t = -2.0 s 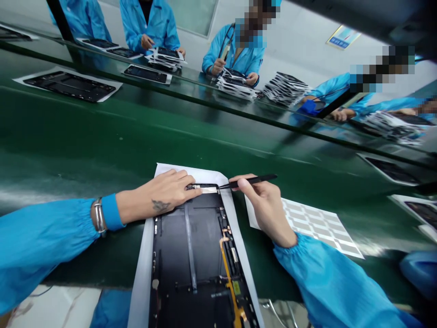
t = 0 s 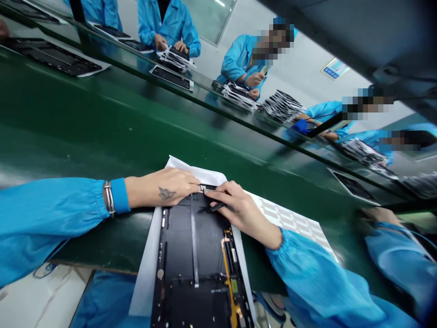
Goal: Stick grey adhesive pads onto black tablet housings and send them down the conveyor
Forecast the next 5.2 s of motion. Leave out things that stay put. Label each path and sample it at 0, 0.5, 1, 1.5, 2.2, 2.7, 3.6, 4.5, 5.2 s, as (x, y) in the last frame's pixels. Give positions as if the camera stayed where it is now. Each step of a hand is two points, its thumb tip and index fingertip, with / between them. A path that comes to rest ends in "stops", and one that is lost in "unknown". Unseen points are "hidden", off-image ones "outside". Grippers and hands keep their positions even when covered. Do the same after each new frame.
black tweezers: (218, 206) (230, 193) (227, 188) (237, 190) (229, 211) (211, 207) (234, 205) hidden (252, 150)
black tablet housing on white sheet: (198, 264) (198, 264) (198, 263) (195, 242) (198, 106) (165, 95) stops
black tablet housing on white sheet: hidden hidden (305, 158) (305, 158) (305, 158) (305, 158) (305, 158) (290, 149) (248, 143)
right hand: (214, 202)/(203, 197) (223, 191)/(217, 196) (215, 186)/(210, 191) (233, 189)/(225, 190) (234, 202)/(228, 208) (215, 204)/(209, 209) (236, 206)/(222, 209) (264, 146)/(267, 143) (249, 154)/(244, 153)

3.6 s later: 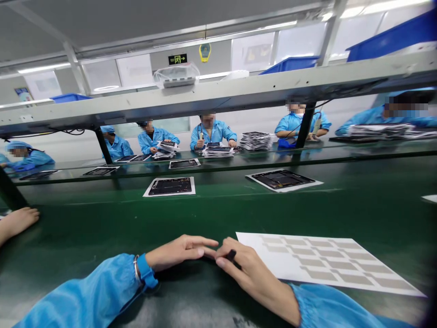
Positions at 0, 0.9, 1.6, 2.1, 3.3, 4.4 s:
black tweezers: (222, 256) hidden (239, 194) (310, 230) (292, 231) (326, 221)
black tablet housing on white sheet: (281, 179) (273, 179) (234, 189) (200, 291) (199, 326) (199, 326)
left hand: (209, 252)/(221, 243) (214, 260)/(226, 256) (199, 237)/(211, 224) outside (286, 281)/(297, 263) (222, 227)/(225, 225)
right hand: (217, 256)/(219, 265) (249, 186)/(251, 183) (238, 198)/(235, 199) (280, 232)/(263, 223) (282, 229)/(287, 242) (310, 213)/(317, 220)

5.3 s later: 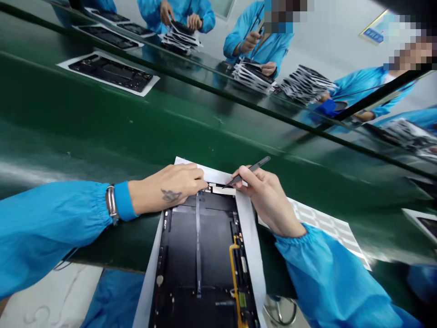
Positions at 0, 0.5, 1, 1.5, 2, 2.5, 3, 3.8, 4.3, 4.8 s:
black tweezers: (249, 170) (245, 170) (245, 170) (245, 170) (254, 173) (241, 187) (255, 181) (262, 177) (259, 177) (262, 172)
left hand: (191, 187)/(201, 191) (190, 189)/(201, 190) (191, 189)/(200, 191) (192, 185)/(204, 189) (193, 187)/(203, 189) (195, 188)/(203, 189) (195, 186)/(204, 187) (198, 189)/(211, 188) (198, 188)/(211, 187) (202, 188)/(218, 187)
right hand: (237, 166)/(236, 181) (235, 166)/(238, 185) (234, 166)/(234, 180) (234, 167)/(233, 180) (240, 168)/(233, 178) (224, 184)/(218, 188) (236, 179)/(229, 187) (248, 173)/(243, 183) (246, 174)/(243, 188) (258, 166)/(246, 171)

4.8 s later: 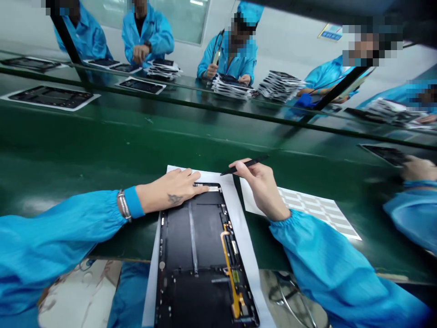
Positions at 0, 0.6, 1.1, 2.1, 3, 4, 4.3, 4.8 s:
black tweezers: (240, 167) (211, 181) (216, 185) (226, 185) (239, 181) (248, 199) (236, 188) (251, 127)
black tablet housing on white sheet: (201, 253) (208, 249) (211, 255) (213, 256) (207, 253) (177, 108) (177, 115) (163, 115)
left hand: (194, 189)/(209, 187) (185, 186)/(187, 188) (186, 190)/(190, 191) (187, 191)/(188, 192) (181, 183)/(194, 184) (165, 93)/(158, 87) (181, 117)/(178, 106) (198, 206)/(211, 191)
right hand: (235, 162)/(229, 168) (205, 184)/(204, 188) (215, 186)/(215, 191) (216, 186)/(215, 191) (230, 179)/(226, 185) (244, 185)/(242, 196) (236, 183)/(235, 190) (249, 132)/(247, 133)

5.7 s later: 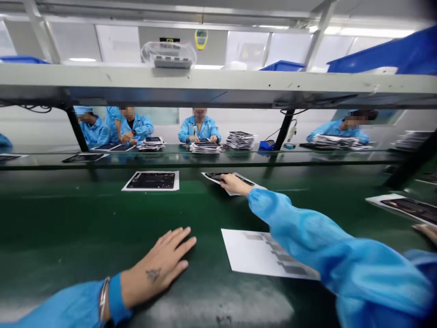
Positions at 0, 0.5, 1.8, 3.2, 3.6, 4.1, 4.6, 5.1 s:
black tweezers: (241, 204) (272, 244) (266, 221) (203, 226) (201, 227) stops
black tablet housing on white sheet: (229, 180) (182, 288) (179, 327) outside outside outside stops
left hand: (184, 260)/(196, 240) outside/(192, 307) (243, 253)/(257, 250) (178, 255)/(182, 255) (176, 261)/(184, 260) stops
right hand: (218, 186)/(219, 183) (250, 242)/(228, 237) (257, 218)/(260, 230) (193, 221)/(201, 233) (191, 225)/(203, 240) stops

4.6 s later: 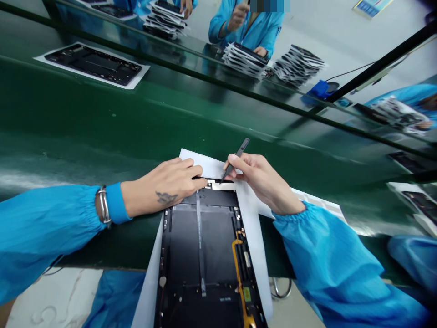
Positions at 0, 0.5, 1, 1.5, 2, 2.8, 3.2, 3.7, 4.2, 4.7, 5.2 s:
black tweezers: (235, 159) (236, 159) (237, 160) (246, 174) (242, 183) (264, 176) (268, 175) (255, 179) (213, 183) (239, 186) (246, 199)
left hand: (193, 184)/(199, 185) (193, 184)/(199, 185) (192, 182)/(205, 182) (196, 184)/(204, 183) (194, 183)/(205, 181) (199, 184)/(210, 185) (197, 184)/(212, 188) (204, 186)/(224, 188) (189, 184)/(203, 191) (192, 186)/(209, 188) (191, 186)/(210, 188)
right hand: (224, 155)/(230, 173) (224, 155)/(229, 172) (224, 155)/(228, 172) (232, 172)/(224, 181) (228, 181)/(219, 184) (255, 170)/(244, 177) (260, 168)/(249, 177) (245, 176)/(236, 178) (216, 183)/(212, 189) (238, 185)/(228, 189) (241, 197)/(226, 194)

